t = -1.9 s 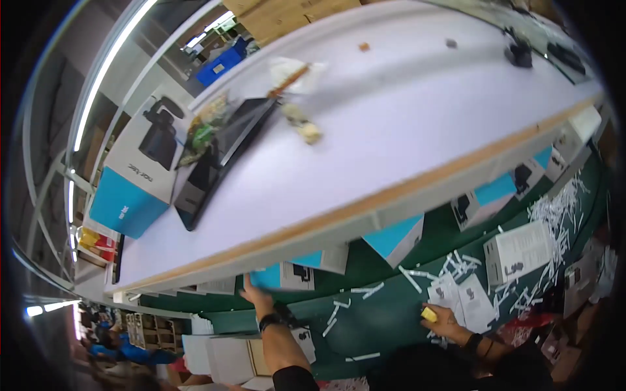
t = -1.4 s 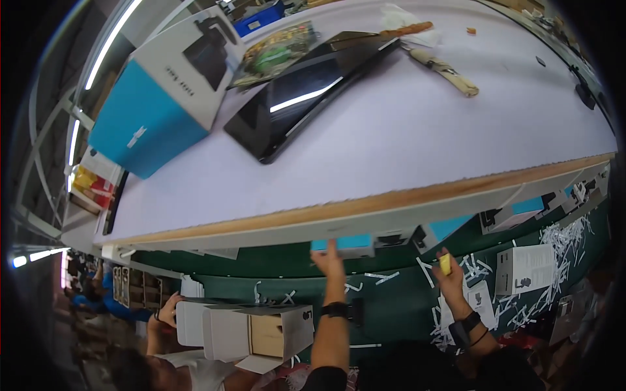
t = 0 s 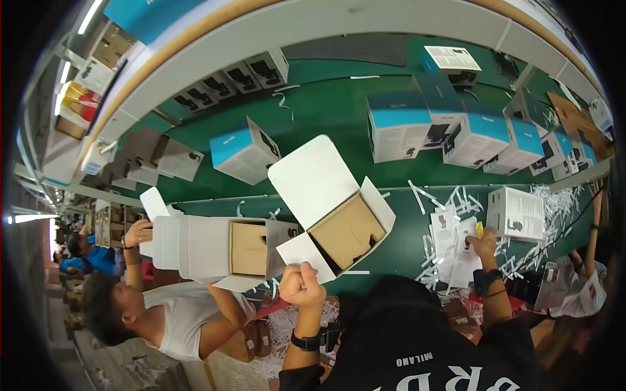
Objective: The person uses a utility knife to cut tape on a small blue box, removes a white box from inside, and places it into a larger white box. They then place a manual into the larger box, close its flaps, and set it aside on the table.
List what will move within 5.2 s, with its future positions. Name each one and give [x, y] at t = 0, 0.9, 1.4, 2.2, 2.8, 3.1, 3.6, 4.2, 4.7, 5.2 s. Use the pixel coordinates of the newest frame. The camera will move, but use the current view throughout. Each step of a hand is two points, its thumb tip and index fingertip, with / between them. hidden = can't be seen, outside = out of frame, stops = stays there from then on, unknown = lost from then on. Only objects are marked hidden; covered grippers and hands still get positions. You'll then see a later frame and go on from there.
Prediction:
yellow utility knife: [479, 231] [375, 240] [376, 334] [404, 217] [392, 233] [389, 228] [373, 231] [360, 242] [316, 242] [308, 243]
white product box with blue lid: [344, 232] [351, 253] [365, 243] [352, 244] [349, 242] [347, 241] [343, 240] [335, 239] [327, 245] [322, 243]
white paper manual: [467, 249] [360, 277] [349, 287] hidden hidden hidden hidden hidden hidden hidden
left hand: [303, 262]/[310, 280] [341, 289]/[315, 276] [339, 289]/[311, 269] [336, 283]/[310, 254] [369, 266]/[355, 237] unknown
right hand: [470, 239]/[481, 234] [376, 247]/[367, 237] [381, 322]/[370, 299] [393, 232]/[399, 218] [386, 238]/[391, 224] [388, 234]/[391, 232] [370, 239]/[382, 233] [358, 251]/[364, 241] [315, 243]/[318, 235] [308, 243]/[313, 237]

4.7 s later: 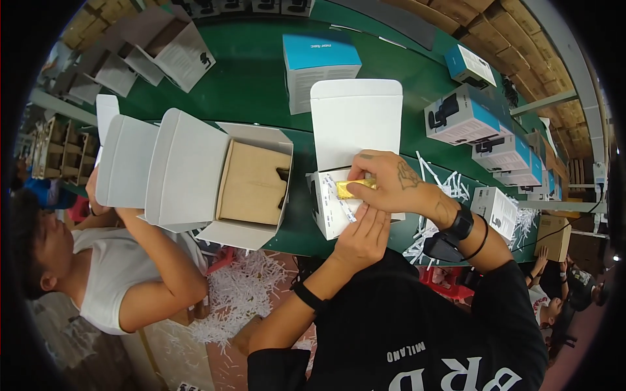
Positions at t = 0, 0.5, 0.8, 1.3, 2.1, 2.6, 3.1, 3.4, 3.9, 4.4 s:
yellow utility knife: [352, 189] [339, 188] [332, 189] [305, 202] [448, 200] [438, 174] [402, 227] [393, 230] [402, 227] [437, 226]
white product box with blue lid: [352, 195] [347, 193] [345, 193] [347, 186] [344, 191] [349, 180] [346, 188] [348, 194] [345, 196] [347, 190]
left hand: [386, 227]/[384, 209] [379, 224]/[379, 212] [374, 224]/[379, 214] [368, 223]/[374, 207] [372, 217]/[373, 201] [378, 222]/[377, 198] [371, 219]/[375, 205] [376, 222]/[382, 209] [376, 229]/[381, 216] [372, 220]/[373, 208]
right hand: [352, 190]/[356, 180] [341, 188]/[348, 182] [337, 188]/[340, 182] [306, 214]/[311, 194] [444, 205]/[447, 176] [433, 167]/[415, 150] [400, 231]/[403, 231] [390, 234]/[387, 238] [386, 225]/[401, 223] [420, 238]/[431, 199]

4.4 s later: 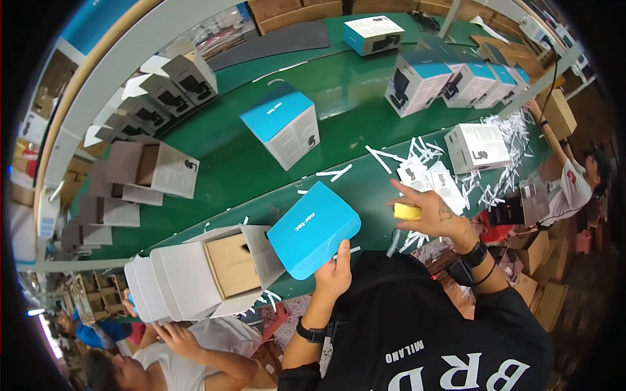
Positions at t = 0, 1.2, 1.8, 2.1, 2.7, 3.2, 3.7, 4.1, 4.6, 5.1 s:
yellow utility knife: [406, 212] [363, 227] [354, 244] [354, 241] [360, 218] [436, 195] [409, 209] [439, 180] [447, 183] [478, 168]
white product box with blue lid: [313, 230] [307, 229] [307, 231] [307, 228] [316, 216] [322, 74] [328, 76] stops
white product box with blue lid: [238, 264] [238, 264] [238, 264] [238, 264] [238, 264] [238, 264] [238, 264] [236, 267] [312, 225] [360, 200]
white paper manual: [445, 186] [445, 186] [445, 186] [445, 186] [445, 186] [445, 186] [445, 186] [440, 189] [441, 192] [460, 187]
left hand: [343, 242]/[341, 231] [316, 270]/[292, 257] [330, 260]/[317, 242] [325, 259]/[316, 232] [325, 257]/[314, 209] [279, 94]/[258, 100] [295, 168]/[284, 159] [263, 295]/[257, 298] [275, 269]/[273, 264] [317, 250]/[296, 239]
right hand: [396, 231]/[386, 193] [355, 236]/[356, 227] [350, 244]/[349, 236] [347, 246]/[348, 237] [357, 224]/[353, 221] [424, 197]/[428, 197] [399, 219]/[401, 214] [433, 184]/[439, 175] [442, 188]/[451, 177] [462, 174]/[469, 170]

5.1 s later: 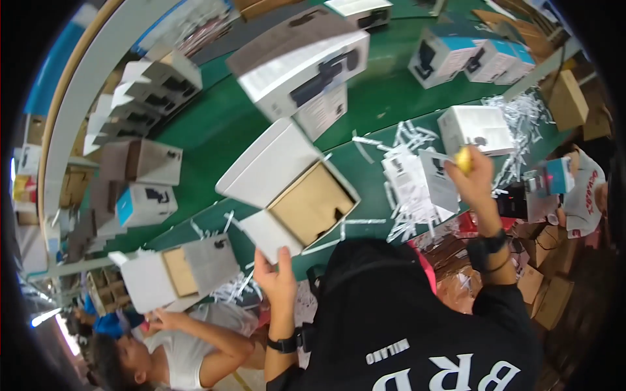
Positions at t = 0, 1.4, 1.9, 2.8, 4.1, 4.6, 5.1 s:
yellow utility knife: [463, 160] [309, 285] [373, 170] [349, 193] [375, 179] [365, 184] [360, 182]
white product box with blue lid: [311, 203] [306, 206] [310, 204] [307, 202] [310, 191] stops
white paper manual: [439, 183] [284, 253] hidden hidden hidden hidden hidden
left hand: [279, 251]/[261, 239] [277, 255]/[256, 236] [283, 246]/[255, 228] [341, 230]/[311, 199] [344, 239]/[327, 200] [336, 232]/[327, 202] [338, 231]/[330, 211]
right hand: [443, 167]/[452, 163] [302, 272]/[284, 255] [359, 184]/[368, 159] [351, 207]/[348, 186] [380, 188]/[366, 177] [373, 185]/[362, 177] [364, 184]/[354, 176]

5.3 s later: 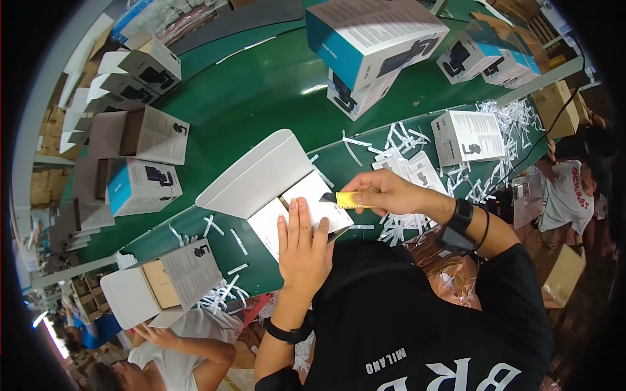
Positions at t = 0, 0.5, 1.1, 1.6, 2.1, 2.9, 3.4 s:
yellow utility knife: [347, 199] [342, 205] [368, 187] [355, 195] [332, 215] [293, 220] [275, 233]
right hand: [357, 203]/[345, 193] [347, 223]/[327, 194] [362, 195]/[366, 182] [347, 212]/[353, 190] [329, 225]/[341, 212] [292, 223]/[302, 210] [271, 242]/[280, 223]

